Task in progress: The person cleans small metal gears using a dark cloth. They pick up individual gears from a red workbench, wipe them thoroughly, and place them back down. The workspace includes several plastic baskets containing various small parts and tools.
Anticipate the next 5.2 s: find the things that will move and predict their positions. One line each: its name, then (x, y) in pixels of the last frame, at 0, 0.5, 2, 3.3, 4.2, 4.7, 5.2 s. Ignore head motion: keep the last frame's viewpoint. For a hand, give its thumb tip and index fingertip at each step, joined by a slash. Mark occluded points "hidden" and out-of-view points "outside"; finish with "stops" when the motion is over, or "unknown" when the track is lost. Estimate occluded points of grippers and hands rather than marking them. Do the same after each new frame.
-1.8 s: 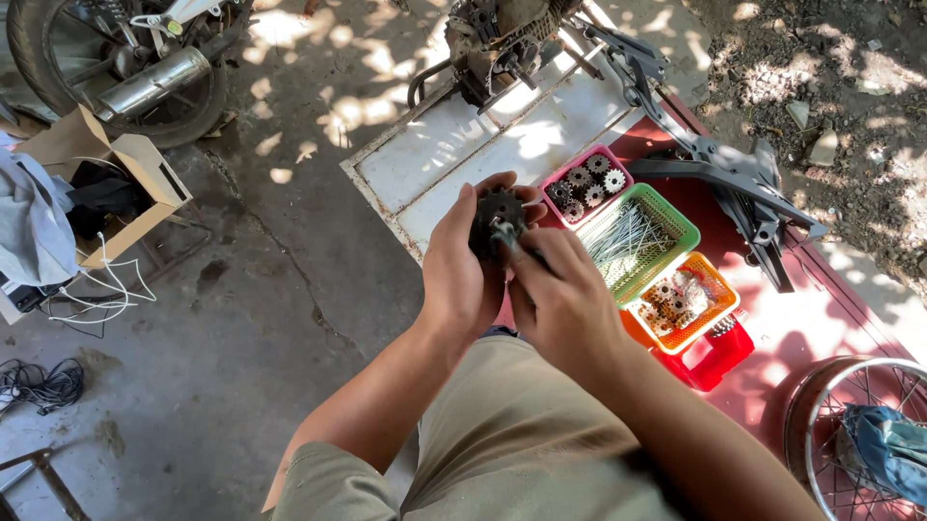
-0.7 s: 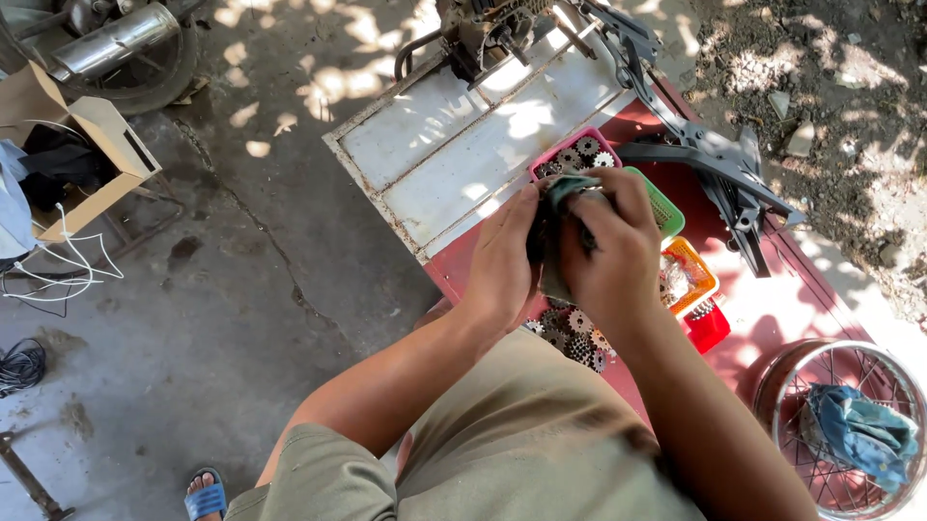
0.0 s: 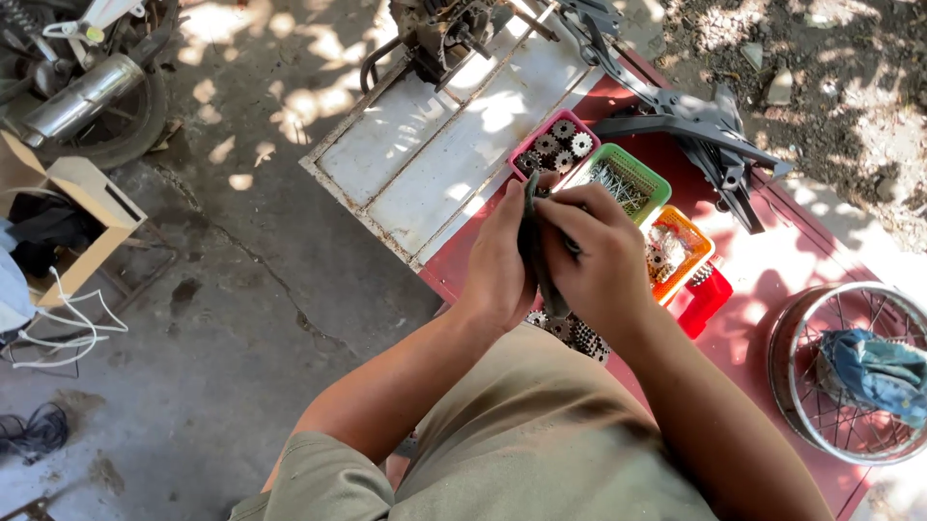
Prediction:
dark green cloth: (539, 246) (565, 287) (660, 298) (654, 313) (661, 366) (651, 358) (636, 353)
small dark metal gear: (562, 233) (583, 232) (631, 318) (641, 317) hidden hidden hidden
left hand: (510, 185)/(550, 176) (568, 186)/(613, 193) (638, 280)/(669, 294) (643, 277)/(679, 302) (681, 359)/(706, 324) (668, 303)/(710, 293) (654, 295)/(679, 304)
right hand: (540, 219)/(534, 202) (564, 266)/(556, 247) (669, 317)/(672, 295) (659, 335)/(672, 313) (675, 347)/(676, 335) (681, 335)/(683, 322) (675, 325)/(673, 306)

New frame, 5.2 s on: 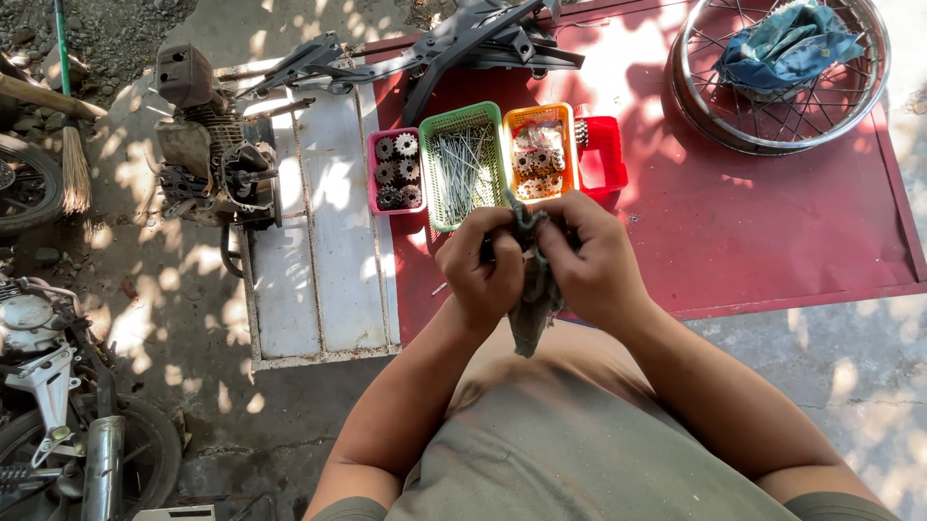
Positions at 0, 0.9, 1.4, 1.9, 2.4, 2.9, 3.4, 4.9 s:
dark green cloth: (533, 278) (551, 243) (529, 229) (520, 282) (579, 198) (509, 217) (509, 212) (523, 228)
small dark metal gear: hidden (526, 219) (517, 217) (508, 214) (524, 240) hidden hidden (520, 199)
left hand: (501, 230)/(518, 220) (503, 189)/(523, 193) (497, 179)/(539, 168) (490, 175)/(500, 176) (514, 195)/(521, 194) (479, 183)/(502, 178) (483, 173)/(519, 157) (491, 181)/(535, 157)
right hand: (537, 232)/(522, 221) (551, 214)/(560, 209) (536, 221)/(522, 208) (529, 254)/(498, 256) (575, 221)/(595, 164) (503, 248)/(495, 226) (528, 240)/(503, 213) (543, 254)/(513, 216)

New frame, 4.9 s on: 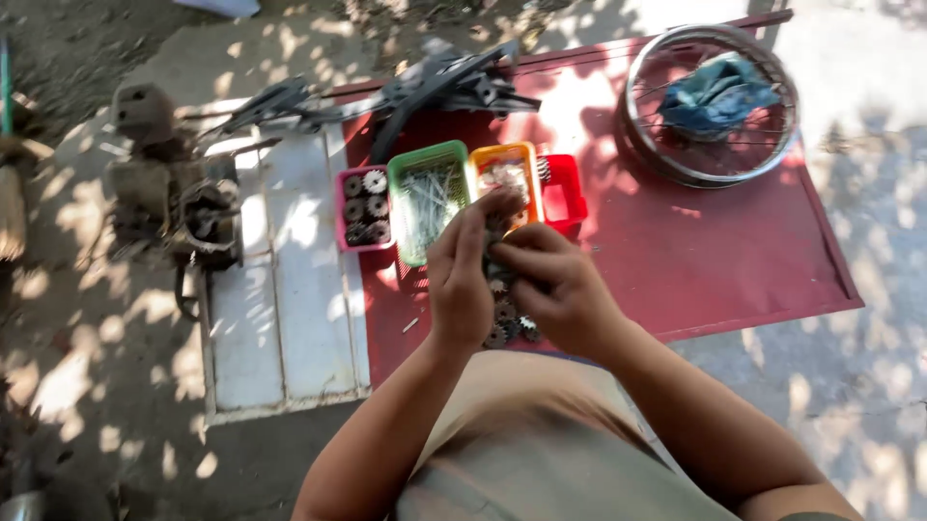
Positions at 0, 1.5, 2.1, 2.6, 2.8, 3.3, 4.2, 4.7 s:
dark green cloth: (498, 263) (497, 237) (529, 248) (502, 243) (518, 251) (486, 244) (492, 256) (496, 254)
left hand: (469, 219)/(509, 197) (436, 192)/(499, 175) (464, 203)/(490, 208) (450, 201)/(497, 183) (482, 219)/(522, 202) (451, 211)/(496, 186) (459, 212)/(499, 188) (467, 215)/(497, 190)
right hand: (519, 288)/(489, 251) (495, 273)/(478, 257) (522, 256)/(520, 230) (486, 287)/(482, 279) (495, 265)/(505, 228) (496, 263)/(480, 250) (497, 266)/(484, 252) (503, 259)/(485, 247)

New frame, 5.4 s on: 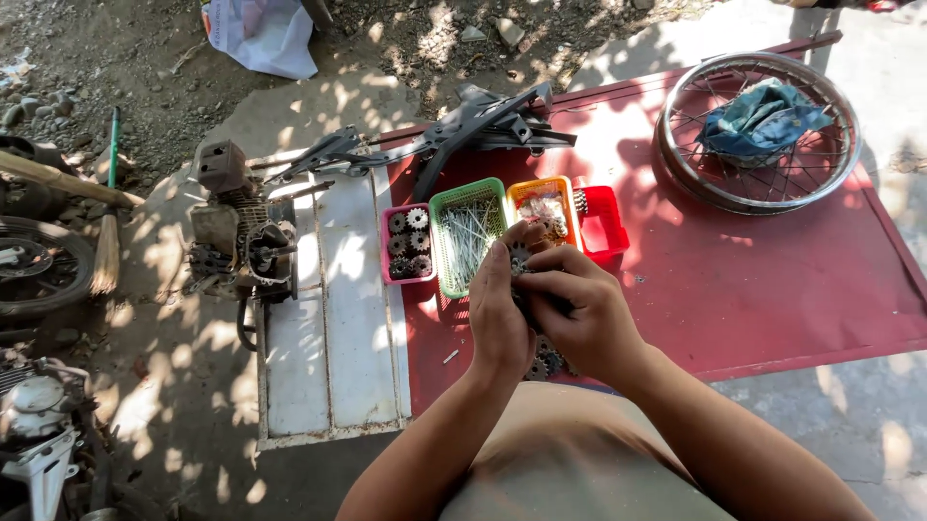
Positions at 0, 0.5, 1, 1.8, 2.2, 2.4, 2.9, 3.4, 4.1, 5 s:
dark green cloth: (530, 297) (525, 300) (524, 265) (515, 273) (541, 273) (556, 248) (542, 268) (519, 284) (597, 267) (611, 224)
small dark metal gear: (521, 265) (514, 267) (516, 276) (517, 283) (518, 288) (520, 294) (515, 278) (511, 267) (585, 285) hidden
left hand: (495, 248)/(525, 223) (493, 254)/(531, 229) (493, 242)/(531, 215) (487, 250)/(546, 226) (490, 322)/(542, 234) (490, 345)/(531, 233) (509, 306)/(536, 240) (481, 252)/(509, 233) (538, 277)/(581, 273) (601, 233)/(574, 218)
right hand: (530, 292)/(511, 280) (523, 308)/(508, 289) (536, 270)/(519, 255) (528, 285)/(510, 271) (552, 282)/(538, 269) (571, 244)/(555, 232) (521, 312)/(522, 288) (527, 334)/(510, 300) (585, 281)/(580, 248) (607, 224)/(613, 236)

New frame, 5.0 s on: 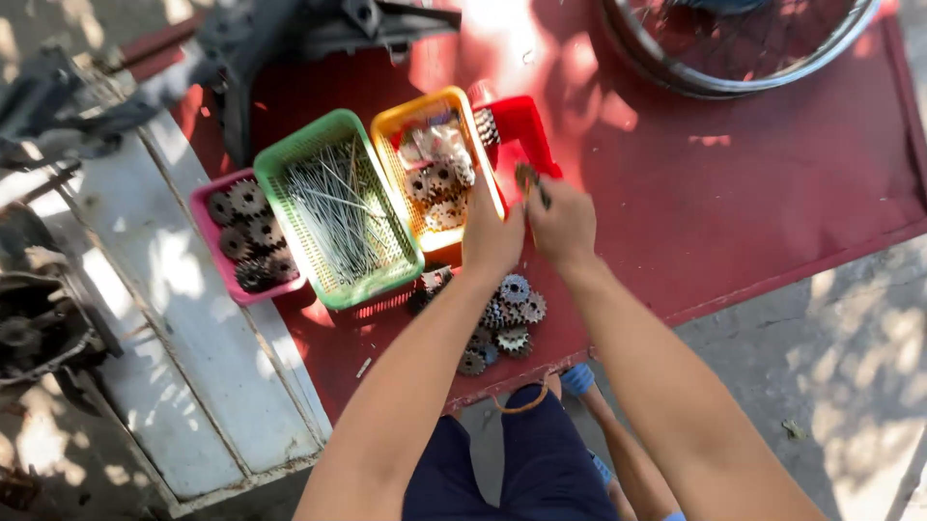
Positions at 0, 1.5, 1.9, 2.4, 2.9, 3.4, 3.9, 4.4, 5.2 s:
dark green cloth: (535, 185) (512, 201) (540, 327) (529, 317) (544, 401) (448, 419) (423, 431) (411, 426) (447, 418)
small dark metal gear: hidden hidden hidden (496, 330) (498, 373) hidden hidden hidden (428, 407)
left hand: (520, 203)/(480, 170) (488, 170)/(484, 153) (492, 261)/(494, 263) (499, 328)/(498, 322) (480, 354)/(505, 345) (426, 352)/(452, 343) (387, 363)/(416, 317) (362, 384)/(402, 340) (384, 384)/(403, 349)
right hand: (528, 190)/(539, 201) (513, 182)/(511, 158) (537, 291)/(526, 296) (517, 320)/(549, 301) (540, 395)/(537, 339) (465, 433)/(423, 416) (449, 457)/(410, 428) (449, 422)/(388, 405) (432, 425)/(436, 402)

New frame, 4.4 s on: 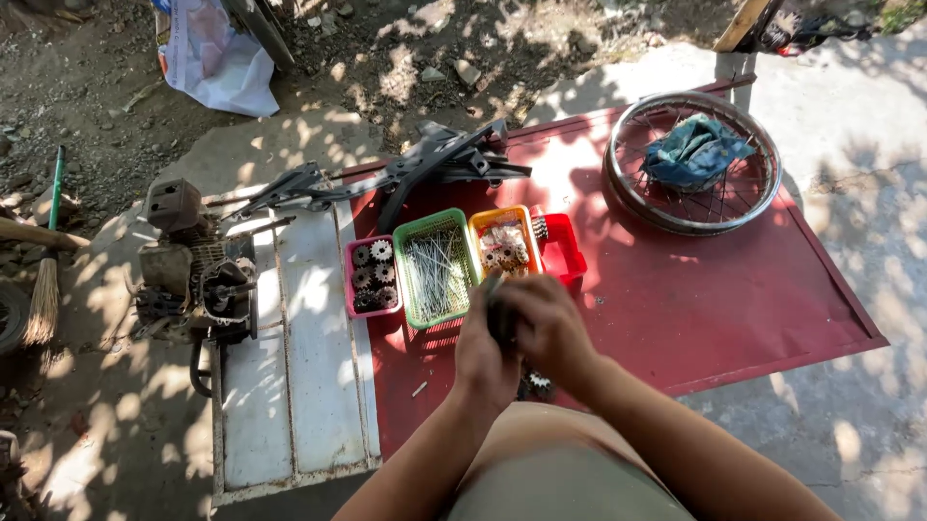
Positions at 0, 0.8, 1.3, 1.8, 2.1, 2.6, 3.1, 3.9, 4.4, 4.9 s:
dark green cloth: (501, 313) (524, 308) (507, 291) (493, 287) (502, 285) (525, 305) (505, 300) (497, 290) (526, 326) (491, 300)
small dark metal gear: hidden (509, 315) (499, 301) (496, 303) stops
left hand: (475, 290)/(501, 271) (491, 286)/(501, 276) (478, 288)/(503, 267) (452, 281)/(489, 255) (467, 286)/(508, 268) (448, 285)/(491, 269) (470, 283)/(505, 259) (465, 279)/(503, 262) (468, 282)/(488, 288) (460, 280)/(503, 263)
right hand: (522, 319)/(494, 290) (514, 313)/(520, 294) (520, 292)/(500, 269) (499, 321)/(480, 307) (496, 311)/(483, 295) (537, 312)/(522, 290) (515, 319)/(505, 294) (504, 331)/(486, 311) (528, 320)/(515, 289) (500, 355)/(480, 324)

